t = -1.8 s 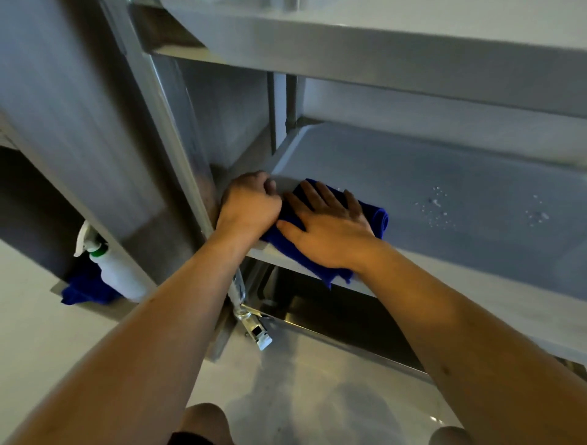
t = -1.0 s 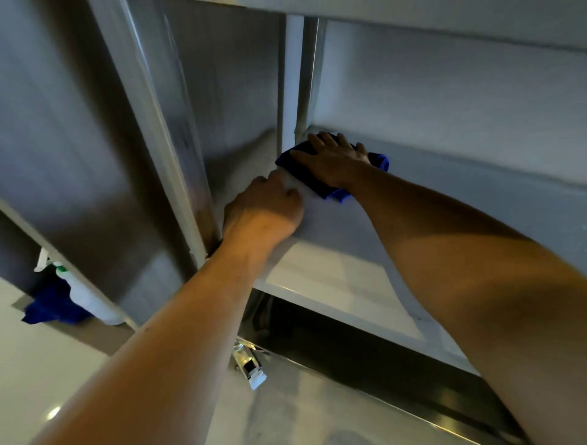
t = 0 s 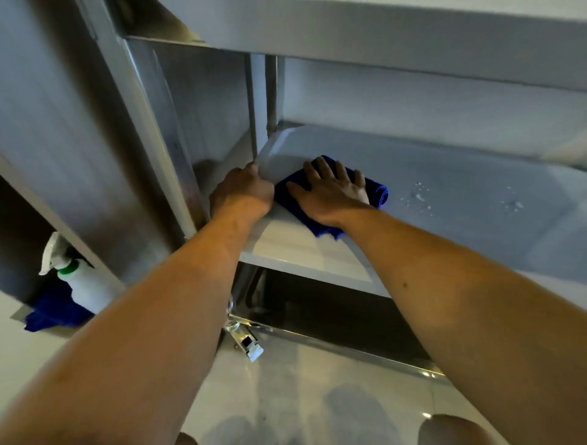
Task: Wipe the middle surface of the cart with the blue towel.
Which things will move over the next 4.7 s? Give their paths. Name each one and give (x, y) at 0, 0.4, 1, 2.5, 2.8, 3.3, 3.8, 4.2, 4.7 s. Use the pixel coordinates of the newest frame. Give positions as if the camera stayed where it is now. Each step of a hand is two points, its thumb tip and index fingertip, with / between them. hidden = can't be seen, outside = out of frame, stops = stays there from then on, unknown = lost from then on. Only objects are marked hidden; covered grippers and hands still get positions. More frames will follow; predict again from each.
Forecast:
folded blue towel: (330, 195) (348, 243) (368, 190) (374, 253) (420, 275) (444, 218) (438, 170) (443, 182) (493, 261)
left hand: (260, 179)/(258, 169) (272, 183)/(274, 163) (314, 176)/(312, 171) (355, 179)/(322, 169) (350, 184)/(326, 169) (391, 184)/(377, 184) (421, 190)/(381, 178) (421, 192)/(383, 187) (422, 200)/(384, 184)
right hand: (291, 182)/(308, 159) (305, 223)/(323, 192) (331, 172)/(351, 156) (333, 227)/(356, 196) (377, 243)/(400, 212) (403, 194)/(427, 175) (410, 153)/(432, 143) (416, 165)/(438, 154) (456, 230)/(492, 210)

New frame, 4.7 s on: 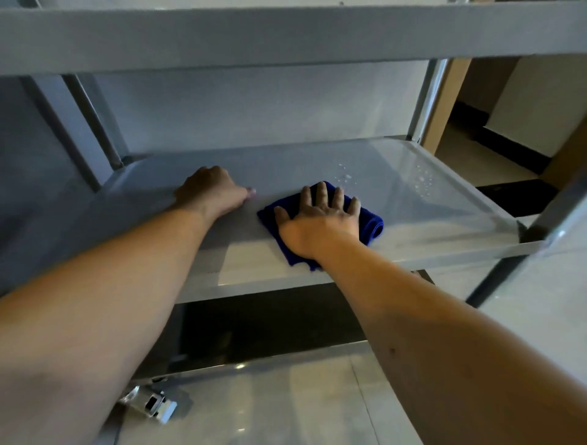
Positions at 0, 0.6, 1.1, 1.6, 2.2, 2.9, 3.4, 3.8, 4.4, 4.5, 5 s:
folded blue towel: (319, 223) (365, 232) (360, 183) (335, 158) (336, 157) (376, 207) (452, 238) (453, 222) (410, 172) (402, 166) (391, 154)
left hand: (256, 191)/(225, 188) (324, 191)/(311, 180) (315, 174)/(308, 177) (311, 174)/(305, 174) (308, 174)/(301, 189) (333, 162)/(297, 167) (359, 185)/(316, 172) (393, 181)/(391, 184) (371, 165)/(356, 166) (371, 168)/(356, 171) (374, 169)/(361, 174)
right hand: (278, 207)/(308, 183) (320, 208)/(365, 184) (324, 167)/(359, 152) (304, 147)/(339, 136) (317, 143)/(344, 134) (345, 189)/(376, 167) (416, 207)/(462, 193) (412, 193)/(459, 179) (382, 155)/(417, 142) (376, 150)/(409, 138) (364, 143)/(391, 133)

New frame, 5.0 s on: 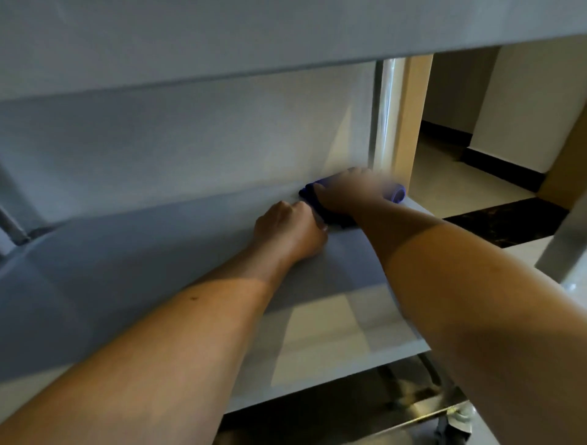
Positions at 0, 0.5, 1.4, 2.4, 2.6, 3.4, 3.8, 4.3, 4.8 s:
folded blue towel: (351, 195) (398, 272) (371, 276) outside outside (31, 256) (29, 278) (18, 370) (87, 276)
left hand: (323, 220)/(311, 225) (313, 232)/(310, 230) (228, 300)/(222, 281) outside outside outside outside outside outside
right hand: (315, 186)/(350, 170) (336, 245)/(373, 212) (303, 253)/(352, 225) outside outside outside/(11, 231) outside/(6, 248) outside (1, 279)/(71, 237)

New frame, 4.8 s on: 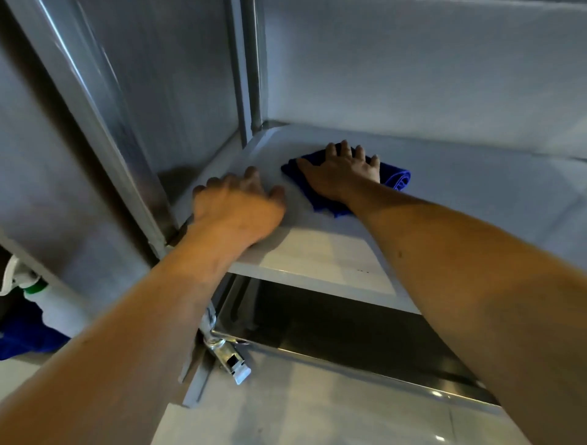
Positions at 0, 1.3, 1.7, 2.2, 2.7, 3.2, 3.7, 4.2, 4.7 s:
folded blue towel: (344, 180) (384, 239) (530, 261) outside outside (467, 215) (447, 203) outside outside
left hand: (280, 185)/(258, 184) (306, 186)/(289, 196) (415, 198)/(383, 186) (506, 234)/(463, 220) (456, 227)/(434, 196) (452, 217)/(401, 208) (411, 206)/(385, 209) outside outside
right hand: (300, 160)/(333, 143) (328, 212)/(363, 181) (474, 220)/(515, 200) outside outside (418, 186)/(448, 169) (409, 176)/(432, 159) outside outside

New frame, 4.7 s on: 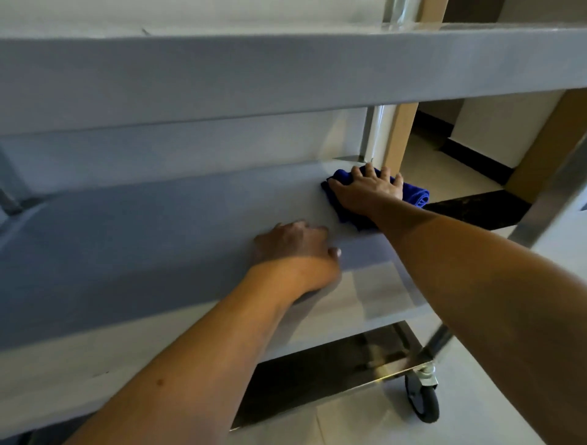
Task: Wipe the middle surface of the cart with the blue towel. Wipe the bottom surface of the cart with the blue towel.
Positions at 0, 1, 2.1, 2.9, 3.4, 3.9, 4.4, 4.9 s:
folded blue towel: (371, 196) (218, 212) (207, 253) outside outside outside outside (115, 439)
left hand: (337, 243)/(324, 236) (175, 249)/(164, 238) outside outside outside outside outside outside
right hand: (331, 180)/(356, 170) (164, 207)/(189, 184) (130, 248)/(179, 217) outside outside outside outside/(67, 430) (108, 430)/(118, 400)

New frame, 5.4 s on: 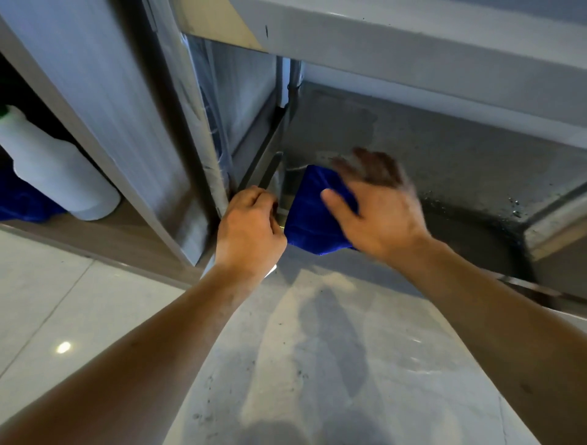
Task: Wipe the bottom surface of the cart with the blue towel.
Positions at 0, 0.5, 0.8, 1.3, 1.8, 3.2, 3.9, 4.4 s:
folded blue towel: (335, 211) (338, 205) (326, 182) (316, 136) (318, 129) (329, 110) (338, 159) (366, 234)
left hand: (267, 220)/(272, 207) (277, 195)/(276, 184) (276, 186)/(272, 166) (287, 180)/(272, 164) (281, 167)/(269, 156) (304, 156)/(273, 148) (298, 153)/(275, 147) (301, 162)/(285, 153)
right hand: (324, 191)/(333, 157) (301, 207)/(296, 178) (286, 186)/(283, 157) (279, 138)/(286, 110) (289, 124)/(295, 101) (315, 102)/(320, 79) (312, 154)/(306, 135) (339, 244)/(331, 203)

